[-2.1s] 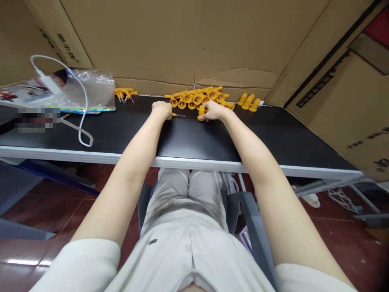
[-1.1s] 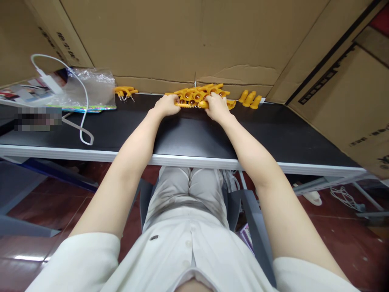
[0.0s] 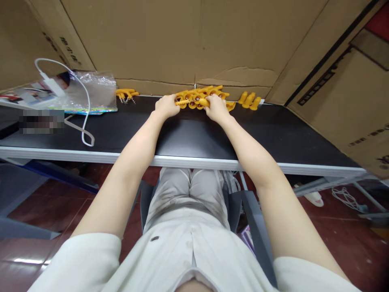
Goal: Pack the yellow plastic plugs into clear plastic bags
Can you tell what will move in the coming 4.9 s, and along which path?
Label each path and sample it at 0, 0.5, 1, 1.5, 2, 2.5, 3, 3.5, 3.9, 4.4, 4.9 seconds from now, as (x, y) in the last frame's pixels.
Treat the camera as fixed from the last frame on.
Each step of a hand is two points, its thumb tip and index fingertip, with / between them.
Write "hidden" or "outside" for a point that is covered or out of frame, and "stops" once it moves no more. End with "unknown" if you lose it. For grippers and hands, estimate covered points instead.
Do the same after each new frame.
yellow T-handle corkscrew: (181, 103) (181, 104) (184, 99) (181, 97) (180, 96) (181, 94) stops
yellow plastic sleeve: (205, 102) (202, 104) (201, 101) (201, 98) (199, 97) (201, 96) stops
left hand: (179, 110)/(178, 102) (180, 110)/(180, 102) (181, 103)/(182, 96) (179, 101)/(182, 94) (179, 100)/(181, 95) (182, 99)/(182, 93) (179, 100)/(182, 93) (183, 99)/(185, 91) (182, 99)/(184, 91) (185, 99)/(182, 93) (186, 100)/(185, 91)
right hand: (202, 106)/(202, 102) (201, 107)/(199, 103) (200, 107)/(197, 94) (199, 85)/(202, 101) (198, 96)/(203, 95) (201, 81)/(203, 99) (199, 89)/(206, 98) (204, 77)/(206, 97) (204, 81)/(202, 102) (197, 88)/(205, 92) (206, 76)/(205, 97)

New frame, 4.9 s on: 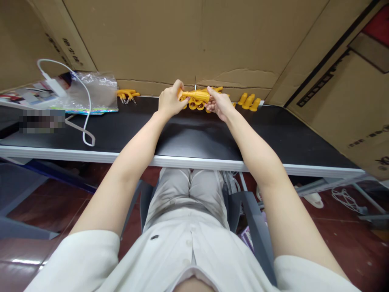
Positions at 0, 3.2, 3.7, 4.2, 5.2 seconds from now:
left hand: (186, 101)/(185, 92) (213, 116)/(224, 103) (214, 115)/(221, 104) (226, 118)/(232, 105) (209, 89)/(210, 73)
right hand: (206, 78)/(205, 98) (245, 106)/(246, 102) unknown

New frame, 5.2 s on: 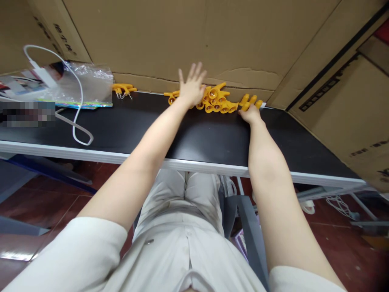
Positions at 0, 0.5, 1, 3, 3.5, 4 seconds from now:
yellow T-handle corkscrew: (129, 89) (129, 89) (140, 91) (154, 95) (156, 91) (158, 87)
yellow plastic sleeve: hidden hidden hidden hidden (245, 106) (247, 95)
right hand: (238, 112)/(244, 106) (239, 112)/(243, 107) (238, 111)/(241, 102) (238, 112)/(243, 106) (237, 111)/(241, 108) (239, 94)/(246, 90)

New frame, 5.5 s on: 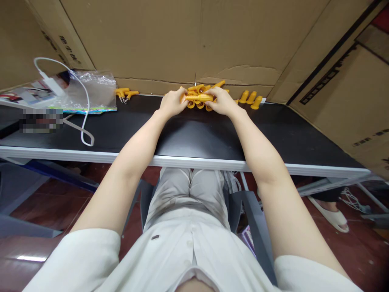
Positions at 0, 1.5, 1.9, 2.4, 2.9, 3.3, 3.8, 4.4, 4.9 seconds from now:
yellow plastic sleeve: (206, 98) (208, 94) (205, 94) stops
right hand: (202, 103)/(201, 96) (211, 74)/(211, 100) (214, 73)/(210, 102) (204, 92)/(205, 84) (205, 83)/(208, 95) (204, 84)/(209, 95) (203, 81)/(205, 94) (209, 73)/(209, 94) (203, 84)/(206, 92)

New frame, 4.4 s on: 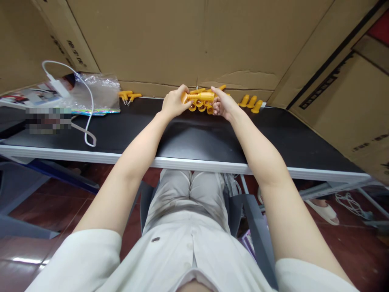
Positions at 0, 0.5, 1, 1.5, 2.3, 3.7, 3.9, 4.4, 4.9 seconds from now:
yellow T-handle corkscrew: (190, 97) (188, 96) (207, 80) (221, 82) (214, 88) hidden hidden hidden hidden
yellow plastic sleeve: (207, 97) (205, 96) (226, 80) (230, 87) (219, 96) hidden hidden hidden hidden
left hand: (190, 103)/(190, 94) (187, 104)/(188, 94) (186, 103)/(188, 91) (188, 110)/(189, 110) (189, 112)/(190, 112) (181, 106)/(183, 104) (170, 98)/(169, 91) (153, 101)/(137, 98) unknown
right hand: (210, 78)/(210, 98) (205, 89)/(207, 96) (222, 71)/(222, 80) (222, 88)/(226, 79) (211, 101)/(214, 85) (246, 112)/(249, 109) (246, 113)/(249, 109) stops

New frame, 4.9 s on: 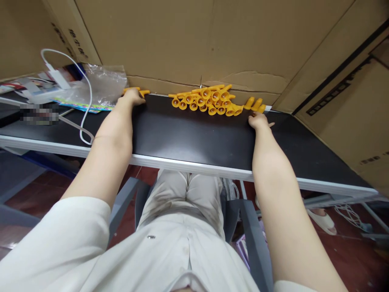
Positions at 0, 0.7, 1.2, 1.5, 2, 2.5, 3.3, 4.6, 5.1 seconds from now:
yellow T-handle corkscrew: (129, 86) (138, 81) (159, 98) (168, 102) hidden hidden (187, 96) stops
yellow plastic sleeve: (250, 102) (250, 102) (250, 102) (250, 102) (250, 102) (256, 100) (213, 93) (210, 96) (211, 97)
right hand: (249, 117)/(251, 113) (249, 117)/(252, 113) (255, 114)/(259, 107) (256, 110)/(259, 103) (254, 109)/(258, 102) (252, 106)/(257, 98) (210, 102)/(212, 88) (215, 84)/(211, 98) (213, 80)/(212, 97)

